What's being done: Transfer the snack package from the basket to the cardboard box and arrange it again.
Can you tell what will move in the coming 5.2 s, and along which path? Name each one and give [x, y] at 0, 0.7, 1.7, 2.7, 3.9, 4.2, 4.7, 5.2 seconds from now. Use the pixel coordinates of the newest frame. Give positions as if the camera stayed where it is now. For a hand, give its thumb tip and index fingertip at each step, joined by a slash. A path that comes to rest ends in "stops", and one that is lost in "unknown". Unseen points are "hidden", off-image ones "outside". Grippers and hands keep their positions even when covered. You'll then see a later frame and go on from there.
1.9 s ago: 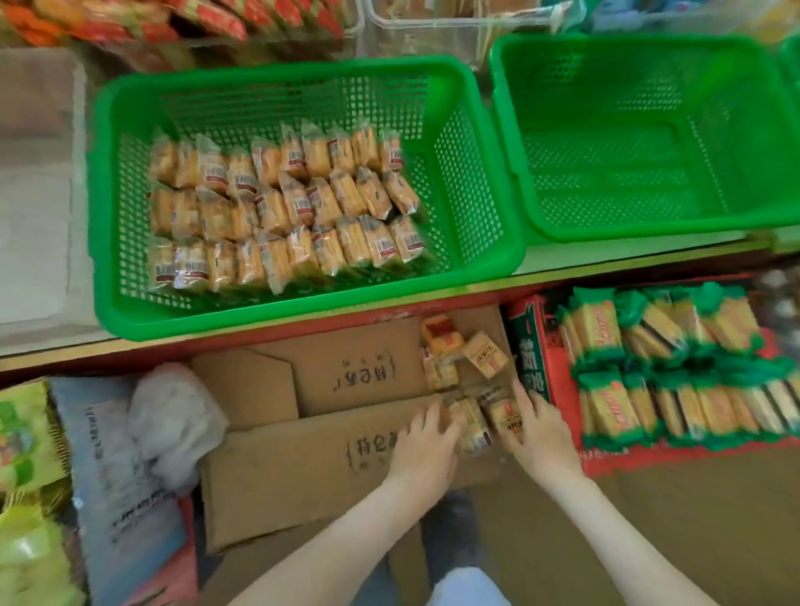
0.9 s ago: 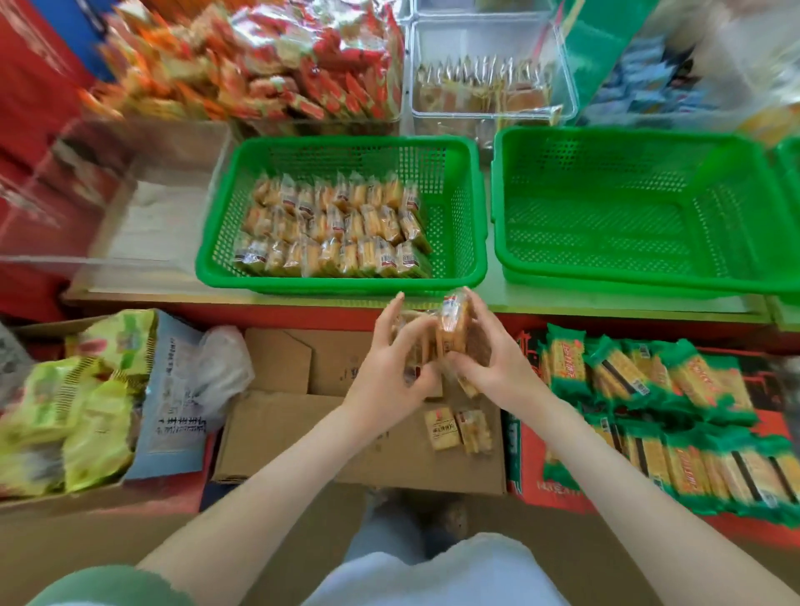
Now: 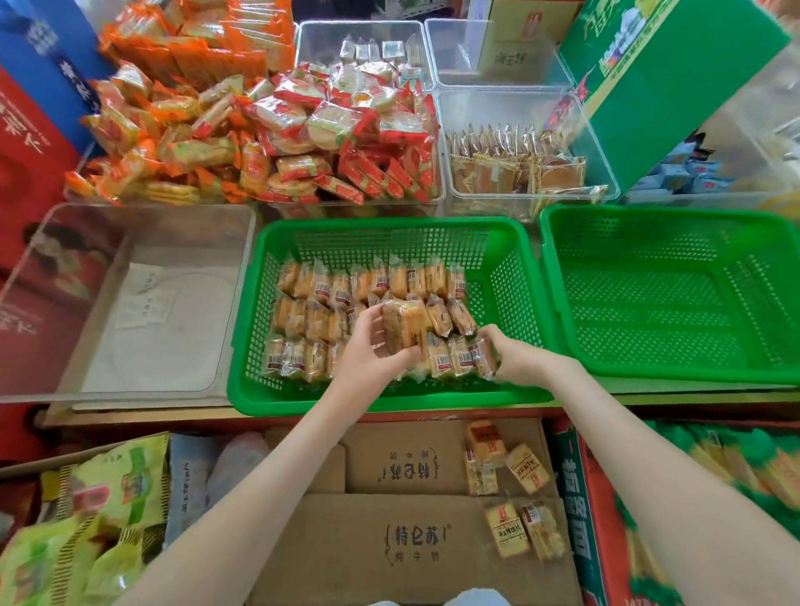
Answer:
clear-wrapped biscuit pack: [405, 326] [496, 281] [476, 312] stops
clear-wrapped biscuit pack: [526, 469] [526, 469] [526, 469] [523, 462] [477, 280] [468, 280] [476, 276] [476, 276]
left hand: [421, 347]/[395, 303] [484, 333]/[455, 271] [478, 341]/[462, 283] [452, 501]/[472, 456] [439, 328]/[423, 289] [439, 328]/[421, 286] [449, 369]/[431, 322] [458, 395]/[432, 334]
right hand: [501, 374]/[478, 330] [481, 303]/[491, 267] [478, 338]/[480, 292] [530, 480]/[525, 433] [479, 299]/[481, 262] [483, 305]/[475, 264] [478, 308]/[488, 306] [473, 309]/[484, 311]

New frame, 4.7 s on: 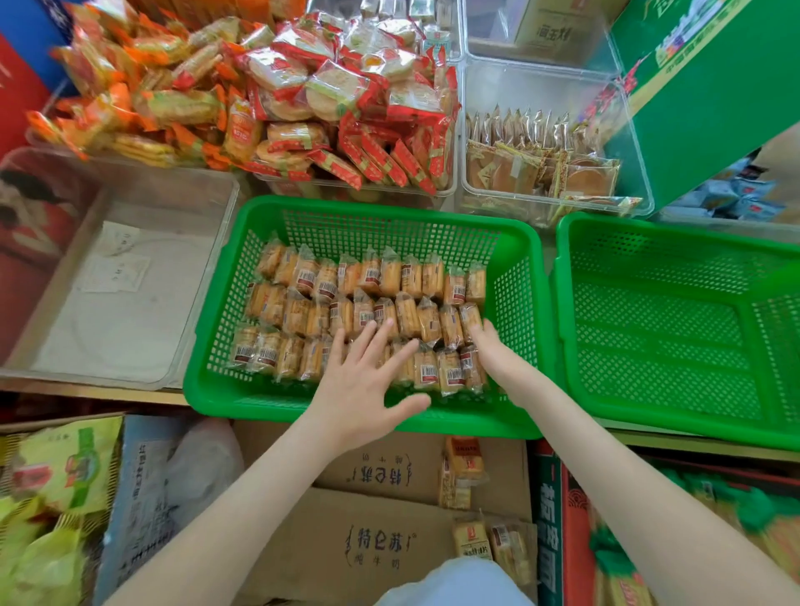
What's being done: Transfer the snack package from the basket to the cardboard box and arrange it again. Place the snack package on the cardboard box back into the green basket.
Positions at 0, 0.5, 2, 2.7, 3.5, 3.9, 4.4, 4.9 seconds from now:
clear-wrapped biscuit pack: [471, 541] [471, 541] [467, 567] [432, 387] [496, 334] [545, 296] [537, 324] [528, 325]
clear-wrapped biscuit pack: [509, 550] [509, 550] [540, 544] [499, 364] [494, 370] stops
left hand: [428, 395]/[419, 334] [436, 423]/[419, 346] [438, 583]/[465, 539] [452, 420]/[420, 368] [504, 361]/[492, 311] [498, 385]/[489, 327] [497, 381]/[491, 328] [494, 395]/[498, 337]
right hand: [474, 320]/[487, 317] [468, 324]/[481, 323] [532, 578]/[558, 506] [513, 390]/[503, 349] [495, 352]/[484, 310] [533, 316]/[552, 272] [530, 347]/[544, 295] [517, 344]/[532, 304]

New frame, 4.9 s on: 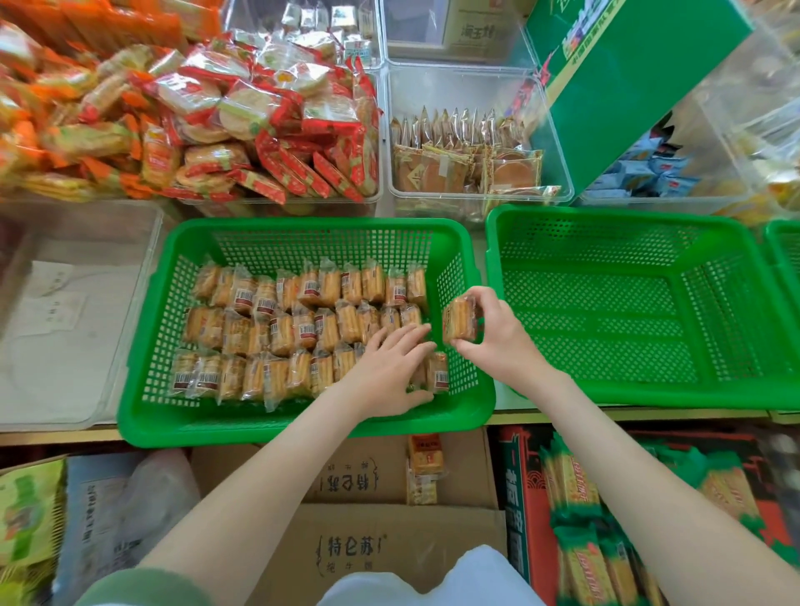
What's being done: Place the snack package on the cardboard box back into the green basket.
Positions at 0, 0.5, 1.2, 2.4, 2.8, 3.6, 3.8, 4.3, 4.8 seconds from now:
clear-wrapped biscuit pack: [460, 320] [426, 323] stops
biscuit pack with red label: [426, 452] [426, 452] [422, 448] [437, 266] [430, 285] stops
clear-wrapped biscuit pack: [422, 486] [422, 486] [422, 486] [422, 486] [422, 486] [422, 486] [422, 486] [414, 489] [426, 464]
left hand: [436, 391]/[436, 335] [403, 369]/[388, 312] [361, 447]/[360, 404] [388, 322]/[388, 281] [392, 322]/[392, 285] [378, 350]/[373, 307] [358, 438]/[361, 378] [348, 429]/[344, 391] [353, 432]/[350, 394]
right hand: [451, 340]/[460, 299] [410, 345]/[434, 294] [401, 471]/[397, 438] [430, 297]/[435, 243] [446, 302]/[421, 250] [394, 314]/[412, 271] [403, 465]/[386, 423] [431, 475]/[392, 458] [414, 494]/[421, 438]

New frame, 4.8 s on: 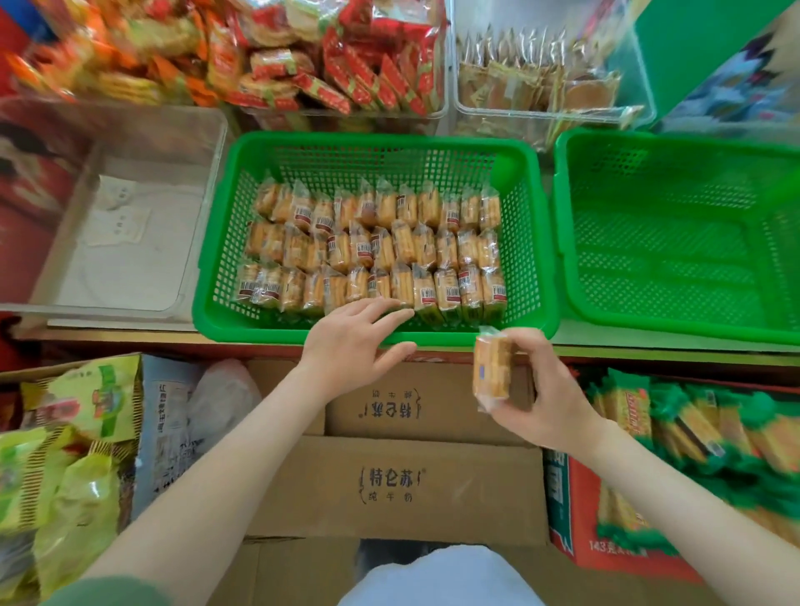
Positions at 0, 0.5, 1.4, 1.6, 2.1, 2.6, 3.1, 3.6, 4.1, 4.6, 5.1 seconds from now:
clear-wrapped biscuit pack: [491, 369] [532, 277] [504, 284] [497, 285] [497, 282] [499, 246] [515, 248] [509, 244] stops
left hand: [415, 339]/[408, 310] [495, 314]/[503, 263] [324, 297]/[281, 243] [317, 318]/[282, 250] [245, 299]/[283, 246] [371, 246]/[372, 208] [499, 264]/[489, 213] [488, 258]/[485, 216] [492, 256]/[486, 217] [490, 251]/[482, 230] [439, 267]/[437, 227]
right hand: [481, 392]/[492, 338] [523, 302]/[536, 245] [510, 301]/[504, 264] [509, 307]/[483, 244] [518, 294]/[484, 246] [523, 266]/[498, 212] [528, 261]/[520, 213] [525, 245]/[511, 209] [521, 247]/[506, 222] [515, 252]/[501, 214] [465, 267]/[490, 219]

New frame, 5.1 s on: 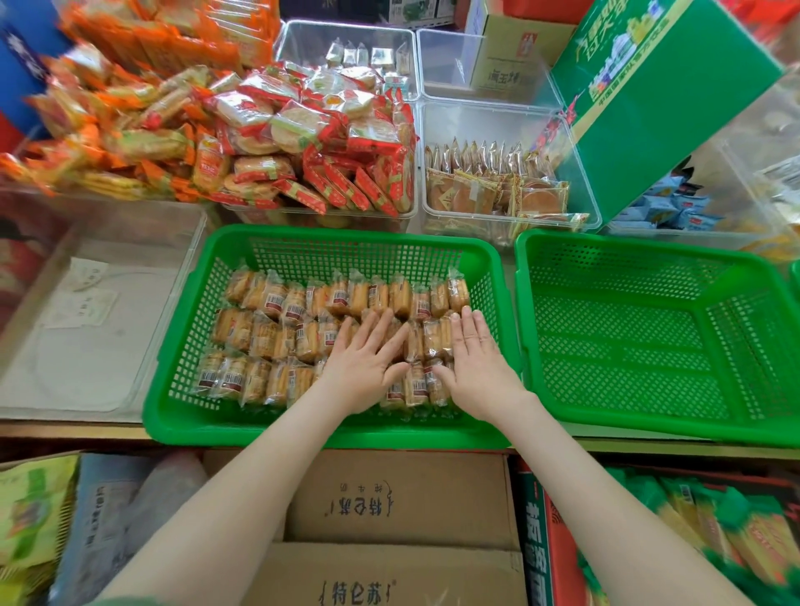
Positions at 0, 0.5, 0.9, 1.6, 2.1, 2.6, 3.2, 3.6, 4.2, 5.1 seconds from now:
clear-wrapped biscuit pack: [473, 336] [472, 335] [472, 335] [472, 335] [472, 335] [472, 335] [472, 335] [472, 335] [472, 335] [449, 333]
left hand: [410, 358]/[408, 317] [292, 351]/[316, 301] [219, 344]/[245, 297] [235, 341]/[254, 291] [249, 341]/[255, 299] [239, 329]/[252, 296] [321, 353]/[323, 310] [333, 345]/[342, 312] [329, 344]/[334, 307] [420, 351]/[430, 311]
right hand: [435, 359]/[459, 311] [397, 360]/[381, 307] [333, 336]/[287, 310] [303, 354]/[265, 318] [305, 350]/[275, 322] [300, 355]/[294, 337] [364, 354]/[342, 299] [366, 352]/[340, 303] [355, 359]/[345, 315] [449, 356]/[437, 299]

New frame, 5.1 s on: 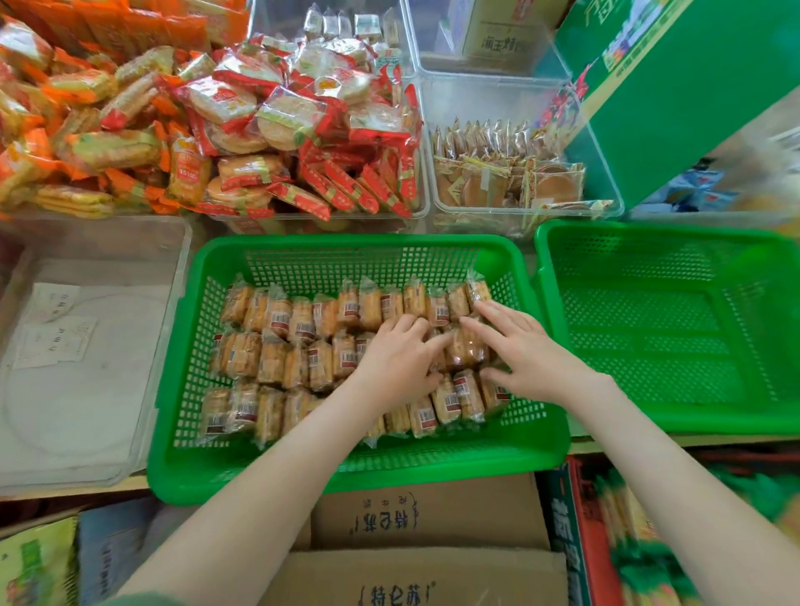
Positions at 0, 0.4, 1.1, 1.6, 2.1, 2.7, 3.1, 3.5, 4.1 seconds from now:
clear-wrapped biscuit pack: [475, 344] [478, 342] [475, 352] [465, 353] [481, 353] [501, 353] stops
green-edged cracker pack: hidden hidden hidden hidden [797, 527] [797, 527] [797, 527] [797, 527] outside
left hand: [445, 367]/[452, 321] [460, 363]/[446, 312] [460, 366]/[456, 312] [452, 344]/[450, 322] [488, 387]/[483, 338] [587, 442]/[564, 388] [701, 583]/[709, 525] [691, 555]/[704, 494] [780, 560]/[769, 499]
right hand: [477, 369]/[460, 309] [487, 361]/[474, 305] [477, 367]/[464, 313] [467, 370]/[457, 316] [493, 377]/[494, 326] [606, 454]/[597, 402] [788, 558]/outside [788, 553]/outside outside

